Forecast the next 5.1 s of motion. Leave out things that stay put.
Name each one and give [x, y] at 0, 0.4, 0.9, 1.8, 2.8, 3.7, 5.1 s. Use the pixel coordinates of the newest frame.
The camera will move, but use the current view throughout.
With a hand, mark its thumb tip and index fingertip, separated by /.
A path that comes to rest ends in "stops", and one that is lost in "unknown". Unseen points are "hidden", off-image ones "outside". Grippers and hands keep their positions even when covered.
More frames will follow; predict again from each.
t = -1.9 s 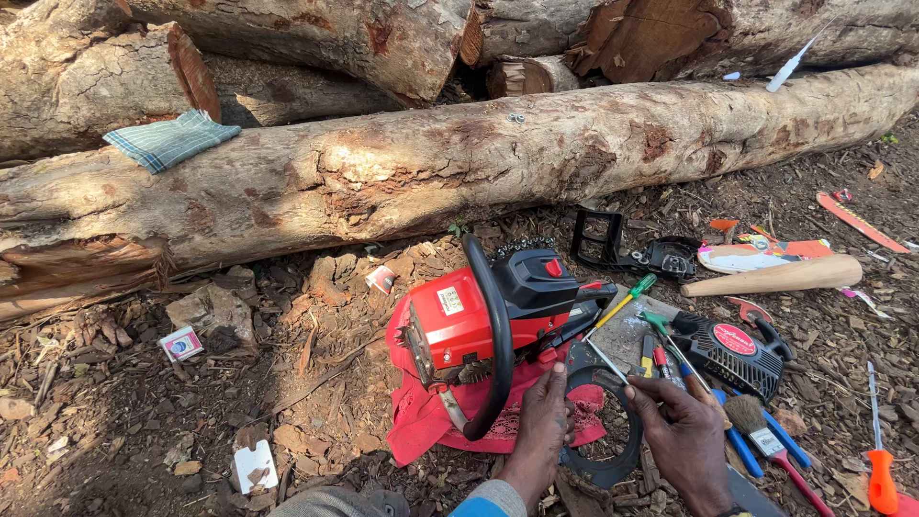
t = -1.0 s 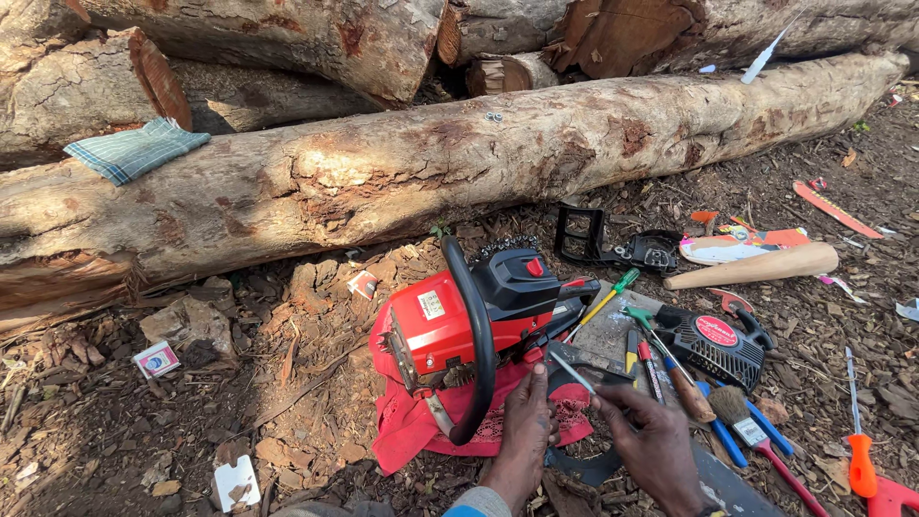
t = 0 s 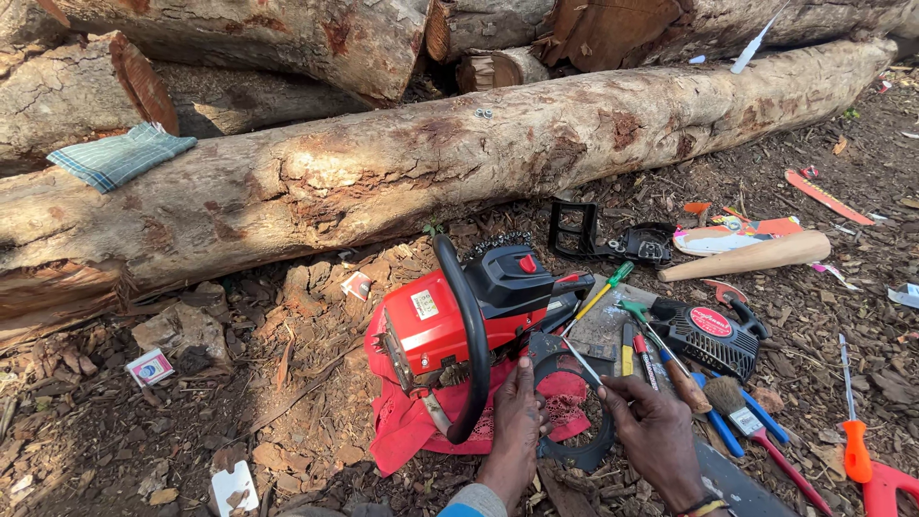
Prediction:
silver T-shaped screwdriver socket wrench: [602, 385] [595, 388] [599, 388] [602, 384] [584, 393] [585, 400] [590, 394]
right hand: [601, 396]/[605, 385] [599, 397]/[597, 381] [598, 395]/[597, 383] [605, 396]/[607, 382] [583, 401]/[584, 381] [586, 404]/[589, 385] [595, 407]/[587, 388]

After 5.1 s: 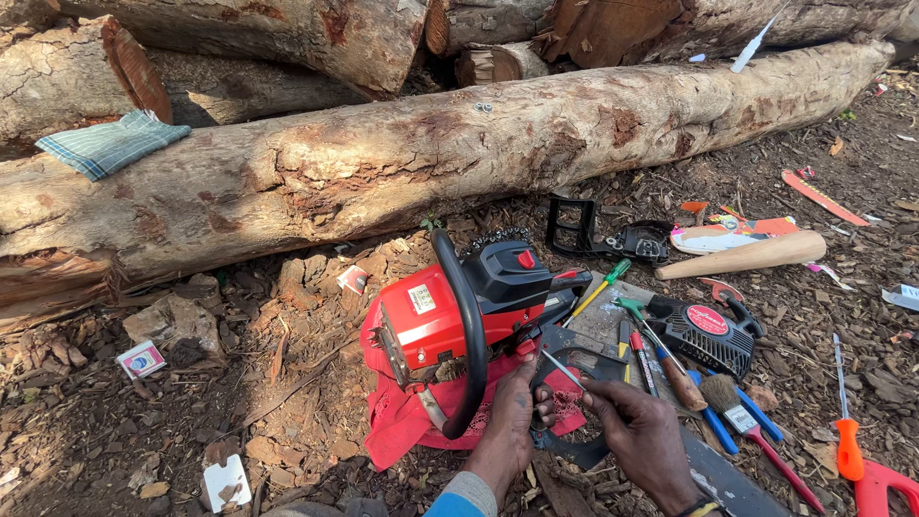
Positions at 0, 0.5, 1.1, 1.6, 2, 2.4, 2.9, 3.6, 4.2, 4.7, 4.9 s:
silver T-shaped screwdriver socket wrench: [586, 391] [604, 379] [578, 400] [585, 398] [593, 390] [577, 407] [586, 397] [593, 389] stops
left hand: [528, 356]/[540, 371] [533, 360]/[541, 379] [524, 357]/[536, 379] [524, 356]/[533, 376] [524, 354]/[534, 372] [522, 351]/[528, 374] [525, 358]/[532, 371] [528, 357]/[535, 372] [535, 352]/[541, 370] [547, 358]/[550, 374] [546, 362]/[550, 375]
right hand: [591, 404]/[583, 385] [603, 390]/[599, 375] [581, 406]/[574, 388] [586, 405]/[580, 389] [592, 403]/[586, 389] [579, 412]/[574, 398] [588, 412]/[578, 393] [595, 399]/[593, 384] [591, 390]/[591, 376] stops

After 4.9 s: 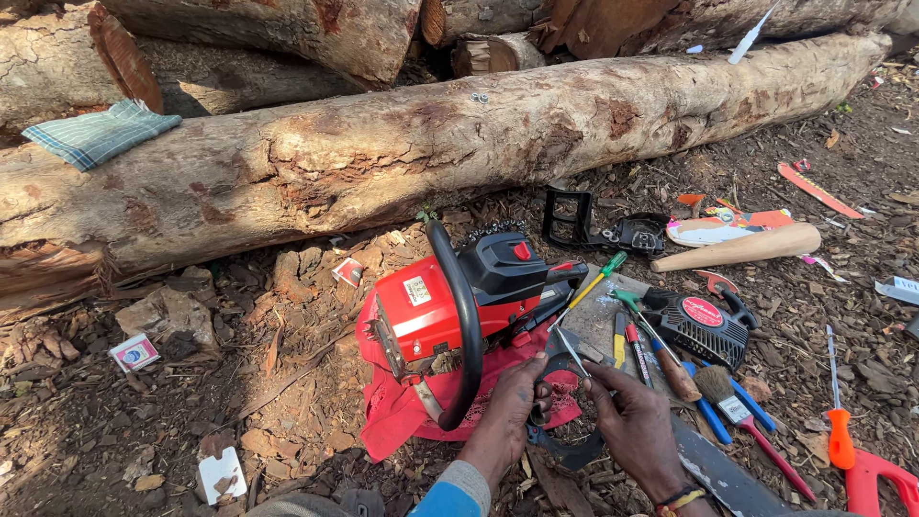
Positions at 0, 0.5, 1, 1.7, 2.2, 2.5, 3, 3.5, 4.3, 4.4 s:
black plastic ring-shaped chainsaw baffle: [564, 401] [565, 401] [562, 387] [562, 386] [563, 386] [559, 382] [565, 378] [576, 385] stops
left hand: [542, 354]/[546, 367] [541, 355]/[545, 372] [533, 342]/[541, 356] [529, 344]/[539, 355] [529, 343]/[536, 357] [525, 337]/[533, 354] [527, 337]/[537, 347] [535, 339]/[541, 356] stops
right hand: [587, 385]/[583, 365] [589, 386]/[584, 367] [592, 391]/[589, 370] [596, 386]/[593, 370] [595, 386]/[594, 370] [585, 396]/[581, 377] [581, 393]/[577, 374] [588, 398]/[584, 381] [589, 391]/[587, 380] [581, 401]/[580, 388]

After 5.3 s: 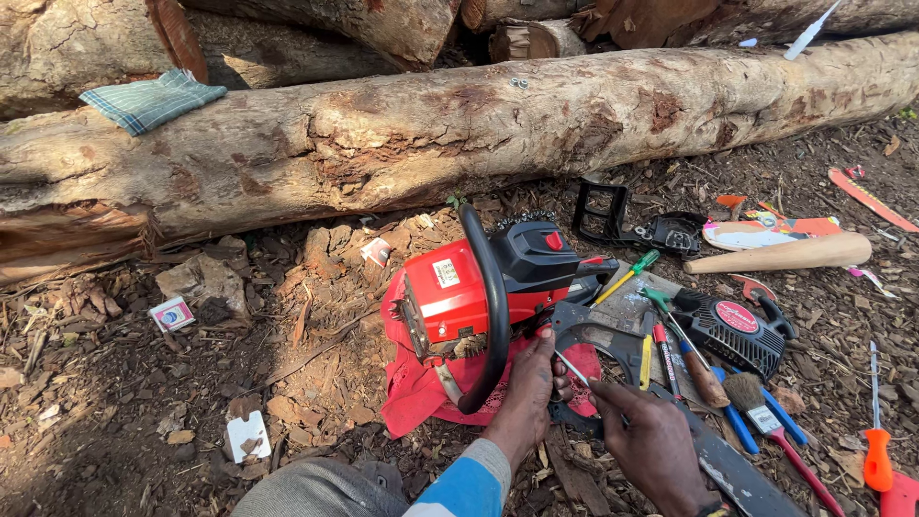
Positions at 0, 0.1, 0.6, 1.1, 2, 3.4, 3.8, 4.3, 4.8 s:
black plastic ring-shaped chainsaw baffle: [592, 372] [589, 368] [593, 374] [593, 368] [593, 369] [599, 378] stops
silver T-shaped screwdriver socket wrench: [595, 391] [592, 389] [599, 389] [600, 382] [599, 387] [596, 395] [621, 384] [606, 389] [604, 390]
left hand: [548, 322]/[560, 345] [543, 322]/[561, 341] [551, 326]/[571, 343] [549, 319]/[571, 337] [554, 325]/[573, 334] [554, 330]/[573, 343] [566, 334]/[579, 353] [557, 336]/[573, 358] [561, 329]/[575, 356]
right hand: [603, 401]/[597, 381] [597, 401]/[591, 385] [606, 399]/[602, 382] [601, 389]/[603, 377] [602, 397]/[602, 380] [596, 404]/[593, 386] [619, 390]/[623, 378] [611, 400]/[609, 382] [604, 403]/[602, 389]

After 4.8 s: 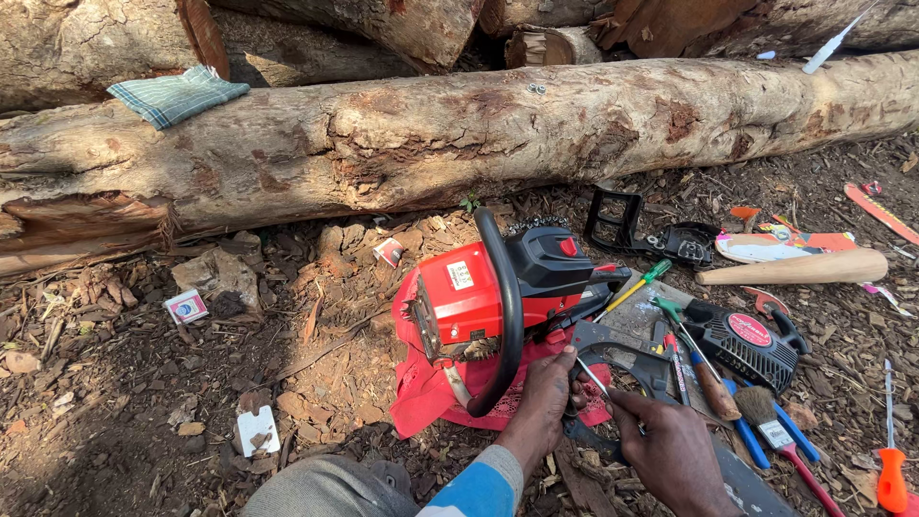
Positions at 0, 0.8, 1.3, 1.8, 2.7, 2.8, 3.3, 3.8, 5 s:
black plastic ring-shaped chainsaw baffle: [615, 388] [580, 396] [595, 385] [584, 383] [611, 386] [624, 391] [620, 419] [597, 360] [612, 322]
silver T-shaped screwdriver socket wrench: [612, 399] [708, 382] [664, 400] [646, 399] [682, 400] [686, 389] [680, 381] [747, 372] [621, 417]
left hand: [570, 336]/[583, 363] [532, 355]/[549, 358] [539, 347]/[559, 349] [538, 338]/[557, 344] [558, 343]/[581, 347] [563, 347]/[583, 359] [609, 402]/[601, 418] [581, 342]/[598, 378] [567, 321]/[601, 339]
right hand: [612, 412]/[610, 398] [730, 388]/[699, 368] [680, 394]/[678, 391] [675, 394]/[660, 368] [650, 409]/[666, 415] [665, 407]/[679, 408] [657, 396]/[666, 386] [756, 383]/[747, 353] [626, 423]/[622, 405]

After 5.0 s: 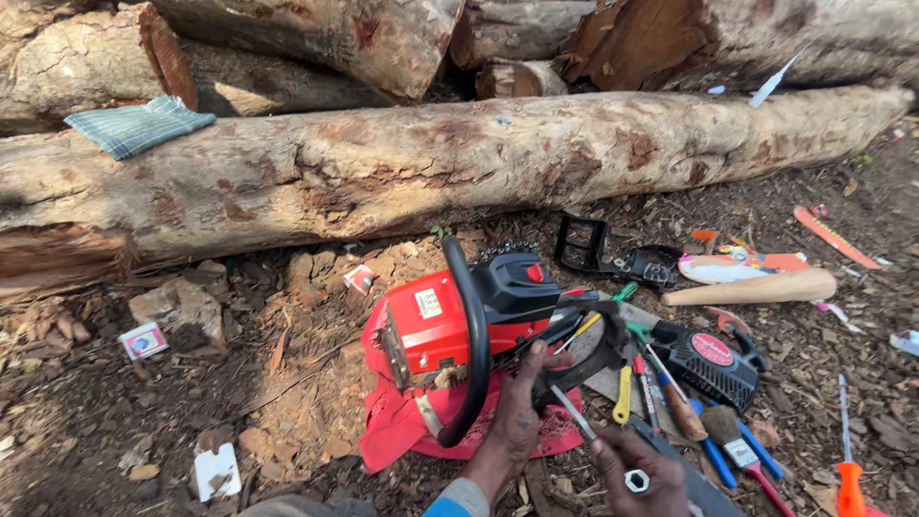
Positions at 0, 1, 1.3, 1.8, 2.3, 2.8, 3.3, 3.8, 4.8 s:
silver T-shaped screwdriver socket wrench: [595, 439] [618, 430] [592, 437] [621, 432] [600, 436] [596, 444] [607, 438] [605, 432] [593, 436]
left hand: [538, 345]/[572, 361] [545, 349]/[574, 358] [537, 342]/[574, 351] [560, 349]/[580, 356] [549, 346]/[577, 354] [556, 342]/[573, 347] [554, 344]/[578, 352] [548, 340]/[584, 353] [542, 342]/[584, 346]
right hand: [599, 446]/[595, 427] [617, 438]/[612, 424] [594, 447]/[585, 431] [618, 442]/[620, 422] [602, 441]/[596, 427] [590, 449]/[592, 422] [604, 444]/[604, 425] [607, 438]/[597, 422] [594, 445]/[589, 426]

